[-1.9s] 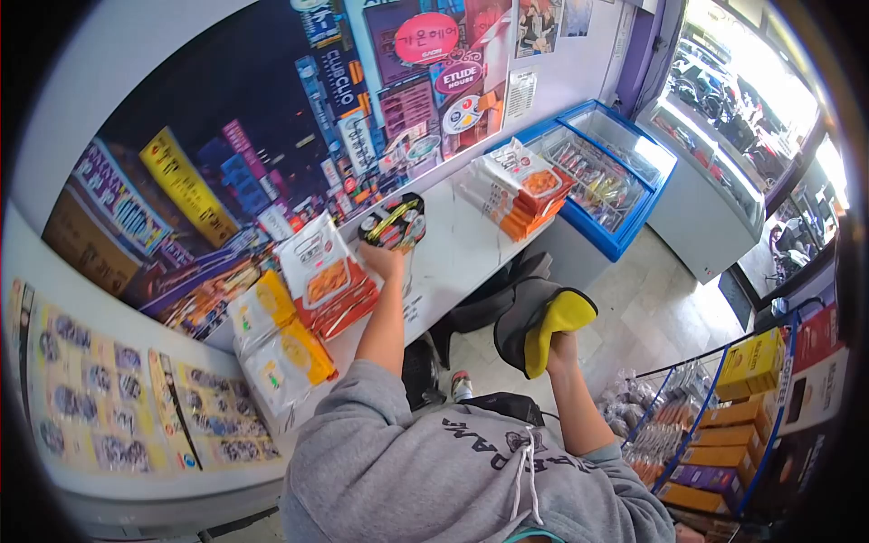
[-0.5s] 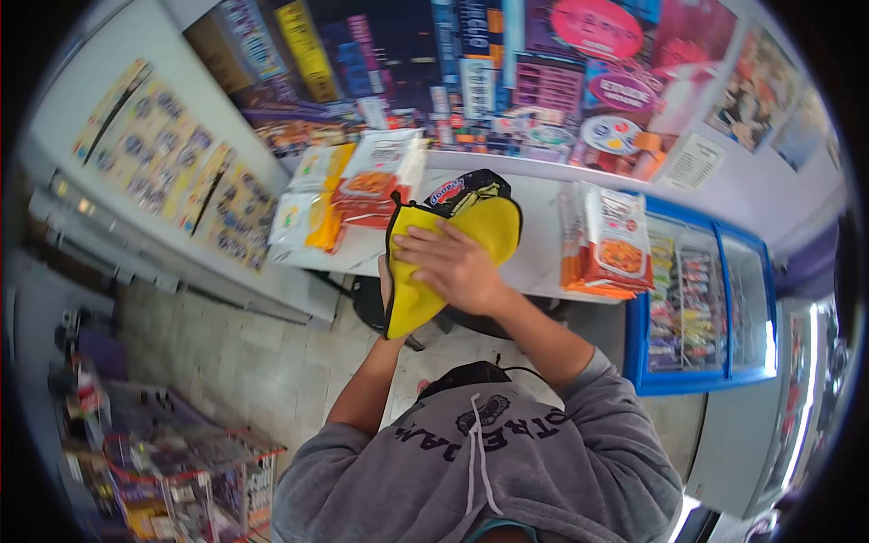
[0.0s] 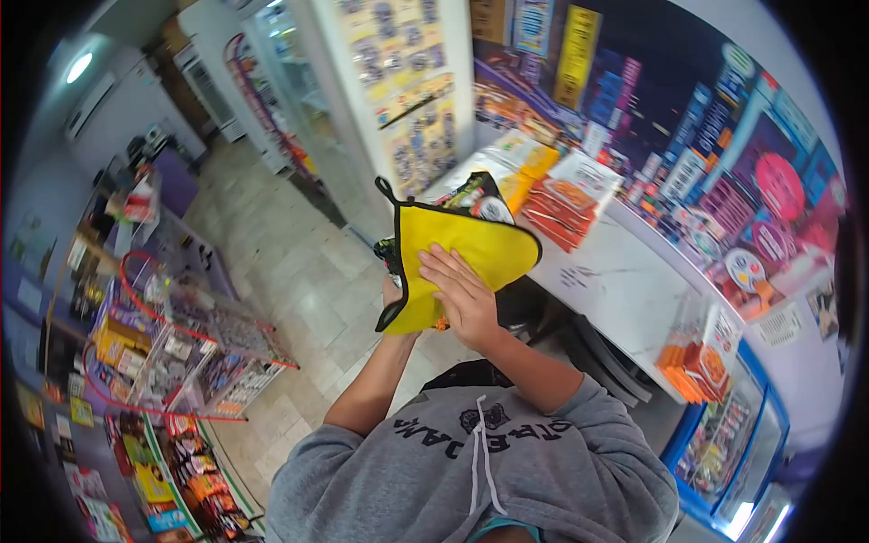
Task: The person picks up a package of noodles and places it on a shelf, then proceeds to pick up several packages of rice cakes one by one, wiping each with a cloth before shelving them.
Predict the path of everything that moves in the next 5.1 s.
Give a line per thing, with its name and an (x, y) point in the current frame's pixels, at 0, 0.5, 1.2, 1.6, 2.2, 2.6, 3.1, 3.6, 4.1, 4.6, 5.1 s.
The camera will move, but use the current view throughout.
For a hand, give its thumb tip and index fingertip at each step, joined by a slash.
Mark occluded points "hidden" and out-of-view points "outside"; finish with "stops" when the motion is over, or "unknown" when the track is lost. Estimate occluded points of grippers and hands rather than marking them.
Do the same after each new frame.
yellow and gray cloth: (452, 261) (279, 261) (229, 191) (224, 172) (236, 162) (273, 111) (283, 104) hidden hidden hidden hidden
black noodle package: (455, 228) (287, 227) (236, 213) (206, 197) (229, 148) (248, 121) (273, 97) (304, 102) hidden hidden hidden
left hand: (414, 268)/(418, 247) (269, 272)/(271, 255) (232, 227)/(224, 227) (194, 214)/(199, 211) (212, 158)/(222, 156) (233, 124)/(242, 127) (261, 99)/(271, 94) (304, 87)/(308, 82) (304, 87)/(308, 82) stops
right hand: (437, 287)/(429, 263) (281, 278)/(261, 252) (233, 183)/(233, 181) (225, 171)/(218, 176) (239, 139)/(231, 143) (270, 110)/(268, 113) (283, 97)/(290, 95) (324, 89)/(325, 89) (329, 86)/(330, 85) (323, 85)/(324, 84) (320, 88)/(321, 86)

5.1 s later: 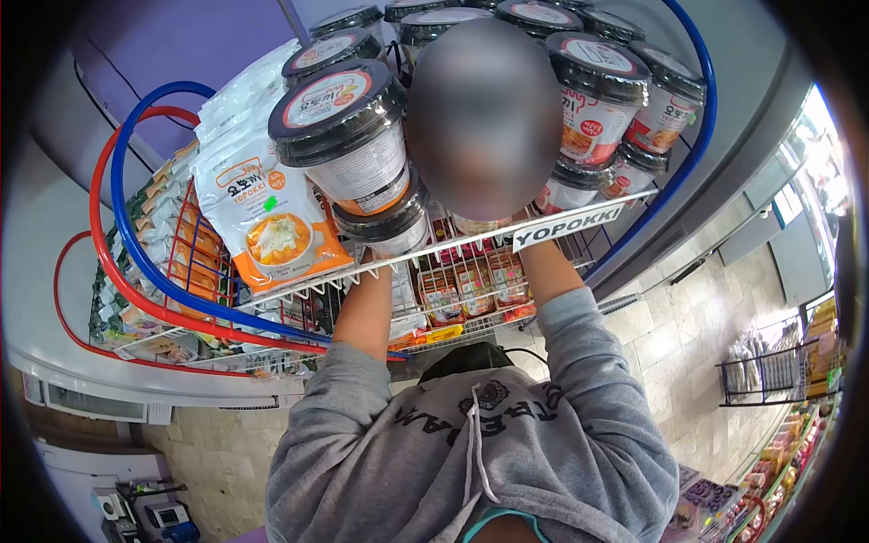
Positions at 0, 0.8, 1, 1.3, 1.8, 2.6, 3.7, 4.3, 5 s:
yellow and gray cloth: hidden (684, 334) (732, 382) (761, 382) (795, 326) (808, 249) (779, 179) (792, 171) (804, 207)
white and red Yopokki pouch: hidden hidden hidden hidden (766, 168) (766, 168) (765, 167) (780, 165) (793, 192)
left hand: (385, 225)/(369, 214) (647, 316)/(650, 294) (723, 347)/(730, 334) (756, 349)/(760, 342) (788, 285)/(788, 285) (791, 214)/(790, 214) (769, 173)/(767, 173) (791, 181)/(783, 168) (805, 217)/(801, 206)
right hand: (519, 187)/(501, 185) (702, 346)/(694, 322) (745, 388)/(742, 362) (767, 396)/(769, 372) (800, 339)/(800, 323) (813, 252)/(810, 246) (780, 178)/(777, 173) (789, 163)/(790, 153) (799, 194)/(803, 186)

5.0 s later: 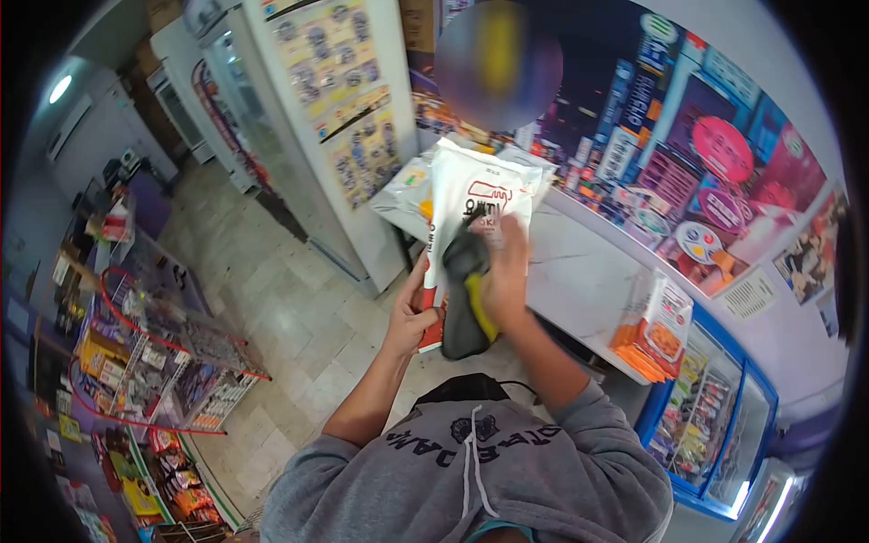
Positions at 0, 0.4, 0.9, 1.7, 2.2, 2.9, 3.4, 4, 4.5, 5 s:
yellow and gray cloth: (468, 292) (308, 277) (246, 260) (203, 210) (188, 208) (197, 159) (204, 146) (229, 134) (264, 126) (265, 128)
white and red Yopokki pouch: (478, 242) (337, 234) (240, 234) (176, 229) (166, 222) (182, 172) (198, 157) (237, 126) (267, 120) (276, 120)
left hand: (444, 313)/(427, 254) (316, 304)/(301, 258) (240, 277)/(221, 259) (158, 193)/(154, 190) (151, 187)/(151, 188) (179, 182)/(180, 183) (188, 163)/(190, 161) (222, 127)/(228, 125) (255, 108)/(260, 105) (268, 111)/(272, 108)
right hand: (491, 256)/(487, 220) (323, 262)/(293, 237) (255, 252)/(237, 248) (191, 215)/(190, 201) (180, 213)/(181, 200) (190, 155)/(194, 148) (201, 139)/(203, 131) (229, 124)/(238, 121) (273, 108)/(278, 108) (273, 110)/(282, 107)

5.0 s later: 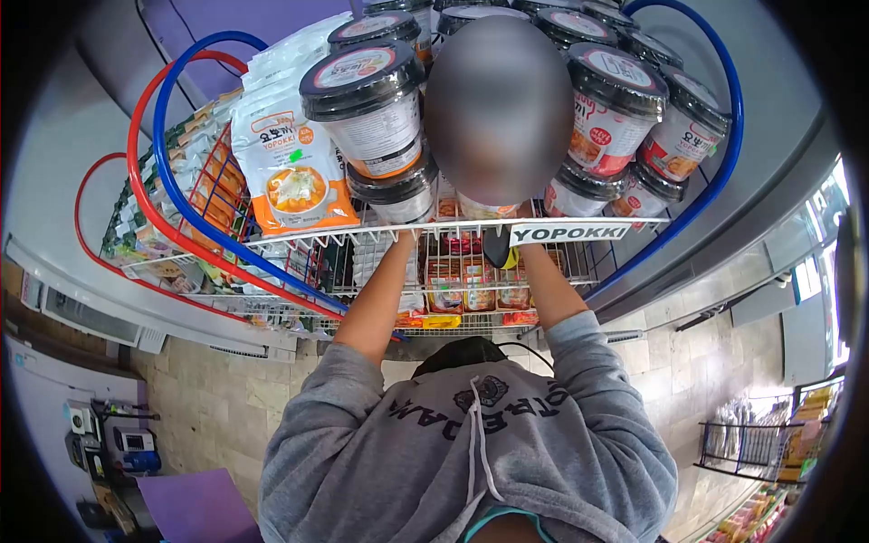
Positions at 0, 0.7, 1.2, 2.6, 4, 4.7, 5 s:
yellow and gray cloth: (501, 247) (526, 278) (629, 354) (783, 386) (814, 282) (800, 238) (810, 234)
white and red Yopokki pouch: hidden hidden hidden (834, 284) (805, 238) stops
left hand: (429, 205)/(423, 195) (445, 247)/(440, 236) (621, 364)/(627, 336) (792, 373)/(792, 372) (797, 252)/(793, 257) (801, 247)/(796, 241) (807, 256)/(801, 243)
right hand: (509, 199)/(523, 185) (545, 271)/(559, 238) (640, 348)/(649, 340) (785, 393)/(786, 380) (815, 281)/(816, 277) (801, 247)/(801, 240) (809, 243)/(811, 235)

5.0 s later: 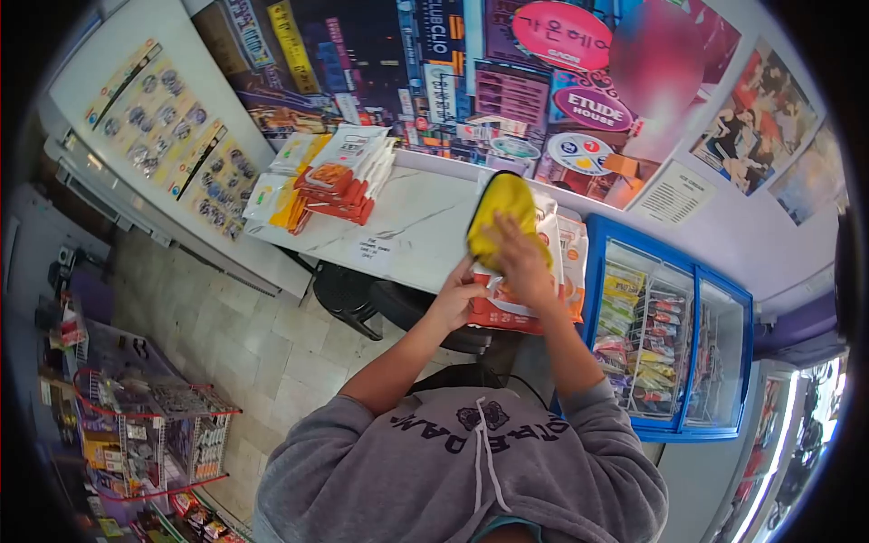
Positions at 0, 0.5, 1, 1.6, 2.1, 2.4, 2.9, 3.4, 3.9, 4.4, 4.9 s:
yellow and gray cloth: (504, 227) (321, 287) (222, 340) (169, 320) (135, 322) (127, 296) (135, 291) (124, 263) (123, 237) (131, 202) (153, 186)
white and red Yopokki pouch: (515, 261) (353, 293) (228, 331) (153, 310) (120, 315) (107, 321) (108, 311) (103, 271) (108, 239) (123, 200) (147, 178)
left hand: (481, 295)/(479, 253) (347, 346)/(351, 304) (246, 378)/(233, 335) (182, 349)/(165, 329) (149, 344)/(135, 338) (126, 351)/(116, 342) (116, 331)/(115, 328) (111, 288)/(113, 287) (108, 252)/(111, 248) (122, 206)/(125, 202) (148, 175)/(150, 174)
right hand: (501, 257)/(495, 228) (339, 327)/(311, 300) (240, 367)/(216, 343) (186, 341)/(167, 332) (149, 335)/(134, 330) (127, 297)/(125, 291) (129, 292)/(132, 301) (118, 255)/(117, 265) (119, 235)/(121, 232) (128, 195)/(131, 191) (154, 169)/(157, 167)

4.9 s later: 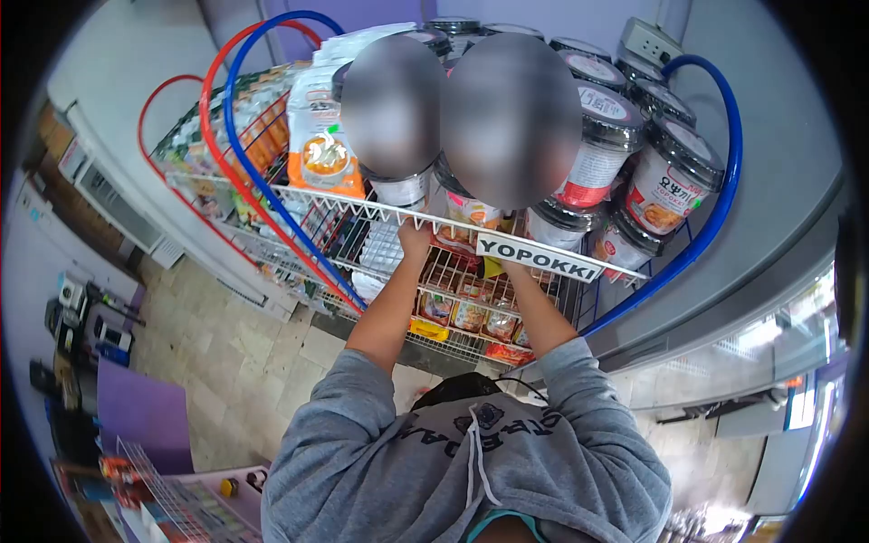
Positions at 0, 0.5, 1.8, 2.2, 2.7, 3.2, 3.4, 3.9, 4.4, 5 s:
yellow and gray cloth: (494, 265) (515, 281) outside outside (744, 512) (786, 455) (794, 427) (802, 386) (806, 353) (811, 346)
white and red Yopokki pouch: (459, 236) (465, 244) (477, 241) (477, 241) hidden hidden hidden hidden hidden hidden
white and red Yopokki pouch: (776, 318) (776, 318) (776, 318) (776, 318) (776, 318) (776, 318) (776, 318) (777, 316) (775, 325) (807, 341)
left hand: (425, 222)/(425, 219) (433, 228)/(429, 220) outside (702, 532)/(700, 534) (759, 479)/(758, 482) (786, 408)/(786, 408) (784, 370)/(783, 372) (772, 329)/(772, 332) (772, 340)/(767, 335) (801, 368)/(800, 356)
right hand: (508, 224)/(510, 220) (517, 240)/(530, 233) outside outside (751, 509)/(752, 501) (792, 456)/(792, 443) (799, 429)/(797, 418) (806, 385)/(804, 377) (811, 346)/(808, 341) (807, 353)/(812, 346)

